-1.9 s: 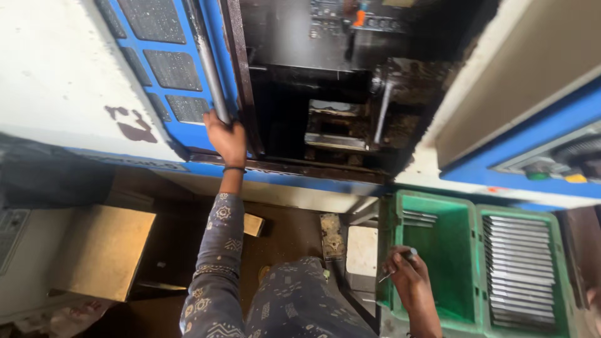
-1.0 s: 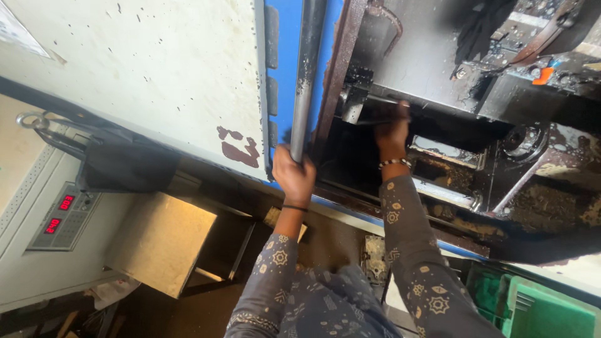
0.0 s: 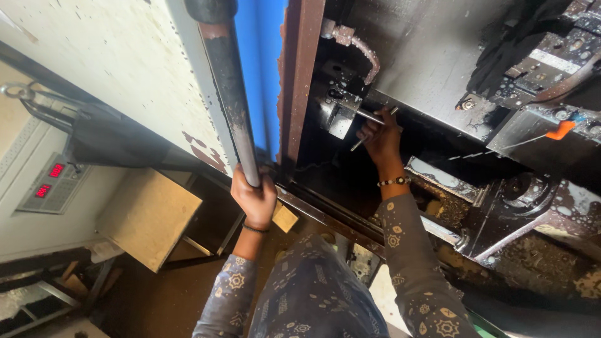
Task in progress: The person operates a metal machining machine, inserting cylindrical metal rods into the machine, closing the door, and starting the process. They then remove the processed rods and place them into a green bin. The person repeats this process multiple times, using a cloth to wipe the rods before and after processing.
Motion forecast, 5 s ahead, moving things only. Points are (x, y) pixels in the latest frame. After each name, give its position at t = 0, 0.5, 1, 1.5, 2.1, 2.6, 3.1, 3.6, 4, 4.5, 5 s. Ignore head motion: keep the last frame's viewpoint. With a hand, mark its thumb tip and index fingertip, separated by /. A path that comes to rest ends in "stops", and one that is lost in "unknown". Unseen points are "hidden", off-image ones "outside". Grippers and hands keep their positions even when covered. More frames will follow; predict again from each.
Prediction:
blue sliding machine door: (254, 94) (259, 99) (242, 103) (235, 108) (235, 93) (267, 64) (298, 34) (344, 64) (343, 91) (402, 116) (402, 116)
cylindrical metal rod: (374, 130) (378, 140) (369, 145) (369, 149) (366, 142) (389, 187) (507, 335) outside outside outside outside
left hand: (261, 173)/(253, 166) (261, 171)/(256, 167) (259, 176)/(254, 172) (258, 180)/(256, 177) (257, 171)/(249, 165) (271, 153)/(261, 144) (365, 193)/(356, 175) (478, 263)/(483, 248) (464, 289)/(477, 270) (197, 312)/(195, 302) outside
right hand: (386, 104)/(377, 110) (376, 114)/(384, 119) (371, 123)/(378, 123) (359, 135)/(379, 126) (351, 132)/(375, 116) (390, 162)/(385, 154) outside/(515, 316) outside outside outside outside

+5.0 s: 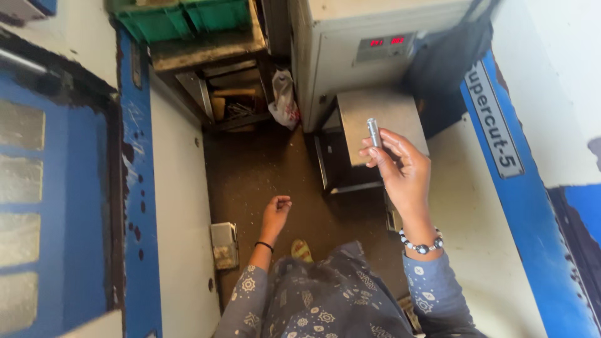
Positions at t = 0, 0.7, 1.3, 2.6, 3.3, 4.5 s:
cylindrical metal rod: (375, 137) (306, 116) (363, 16) (398, 59) outside outside
left hand: (291, 198)/(290, 194) (309, 19)/(312, 11) (332, 17)/outside outside outside outside
right hand: (373, 150)/(376, 129) (301, 118)/(309, 120) (357, 23)/(354, 24) (395, 59)/(391, 66) outside outside

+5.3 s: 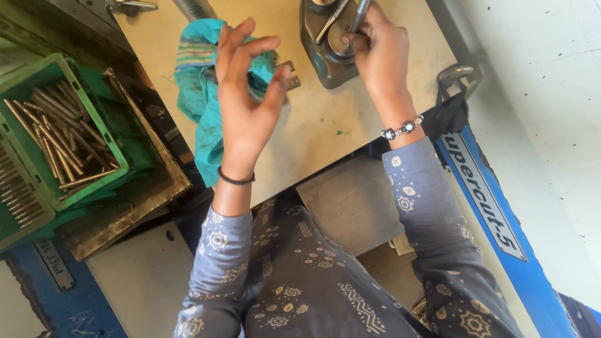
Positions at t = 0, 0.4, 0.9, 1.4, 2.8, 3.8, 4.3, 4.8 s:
left hand: (285, 71)/(274, 42) (268, 87)/(260, 64) (261, 95)/(254, 74) (259, 98)/(253, 77) (245, 112)/(238, 94) (245, 120)/(237, 103) (244, 125)/(236, 108) (240, 130)/(233, 114)
right hand: (351, 33)/(356, 11) (349, 29)/(351, 12) (349, 36)/(356, 7) (347, 32)/(355, 2) (351, 36)/(366, 26) stops

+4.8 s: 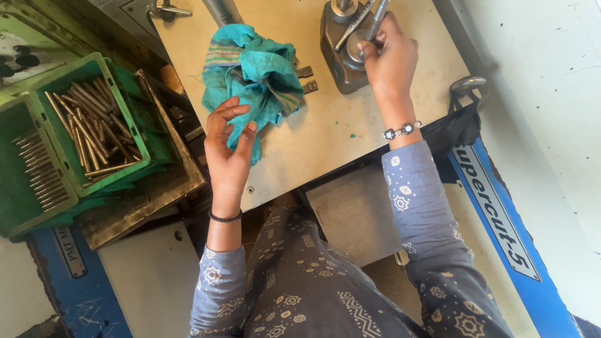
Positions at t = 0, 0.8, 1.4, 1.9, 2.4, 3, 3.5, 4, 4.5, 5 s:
cylindrical metal rod: (376, 23) (373, 21) (370, 23) (370, 23) (370, 23) (370, 23) (370, 23) (370, 41) (360, 134) (316, 148)
turquoise cloth: (250, 80) (250, 80) (248, 85) (212, 79) stops
dark U-shaped snap gauge: (306, 80) (306, 80) (306, 80) (306, 80) (306, 80) (306, 80) (306, 80) (297, 89) (298, 96) (295, 150)
left hand: (251, 127)/(246, 112) (250, 128)/(245, 112) (265, 120)/(260, 104) (354, 96)/(321, 32) (346, 101)/(322, 32) (339, 89)/(323, 17) (299, 88)/(300, 53) (295, 115)/(290, 78) (300, 100)/(296, 91) (316, 128)/(324, 145)
right hand: (361, 42)/(375, 32) (358, 42)/(373, 33) (350, 81)/(398, 27) (347, 98)/(402, 38) (339, 100)/(395, 52) (333, 85)/(392, 45) (349, 63)/(385, 31) (359, 57)/(372, 57) (362, 143)/(354, 153) (330, 159)/(320, 173)

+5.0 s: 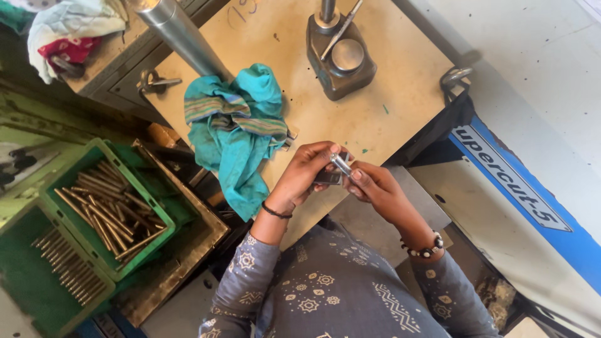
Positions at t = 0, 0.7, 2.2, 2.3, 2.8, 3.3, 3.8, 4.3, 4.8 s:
cylindrical metal rod: (342, 166) (397, 160) (340, 165) (341, 166) (419, 178) (424, 223) (403, 335) outside outside
dark U-shaped snap gauge: (330, 175) (323, 124) (323, 120) (323, 120) (323, 120) (323, 120) (323, 120) (323, 120) hidden
shiny U-shaped snap gauge: hidden hidden (341, 169) (342, 170) (300, 152) (289, 147) (289, 147) (289, 147) hidden
left hand: (335, 147)/(346, 161) (320, 122)/(319, 108) (331, 164)/(342, 166) (332, 164)/(344, 168) (295, 149)/(298, 145) (324, 190)/(324, 172) outside outside outside
right hand: (355, 172)/(348, 188) (405, 169)/(392, 185) (352, 177)/(350, 187) (352, 178)/(352, 189) (395, 180)/(390, 192) (421, 228)/(397, 223) (397, 334)/(387, 316) outside outside

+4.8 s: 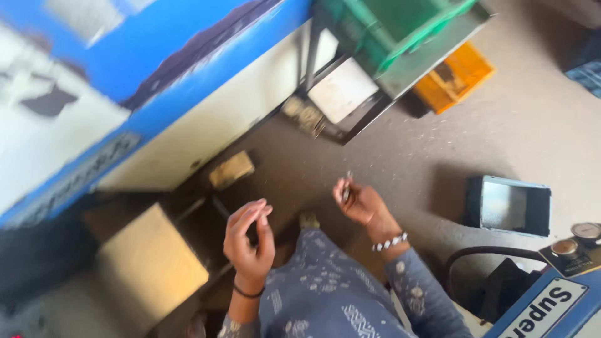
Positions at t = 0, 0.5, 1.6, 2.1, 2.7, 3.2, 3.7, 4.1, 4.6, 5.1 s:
cylindrical metal rod: (347, 188) (393, 134) outside outside hidden hidden hidden hidden hidden hidden
small bunch of metal rods: hidden outside outside outside (343, 10) outside outside (351, 9) (356, 27) (391, 53)
left hand: (265, 217)/(259, 209) (297, 125)/(303, 113) (335, 30)/(346, 17) (347, 42)/(356, 30) (341, 66)/(346, 53) (327, 64)/(331, 51) (330, 73)/(332, 60) (343, 68)/(346, 53) (345, 75)/(347, 59) (336, 77)/(337, 62)
right hand: (347, 174)/(340, 173) (387, 131)/(389, 122) outside outside (335, 18)/(333, 31) (338, 28)/(329, 18) (336, 32)/(328, 24) (354, 37)/(341, 30) (359, 48)/(354, 33) (395, 65)/(381, 60)

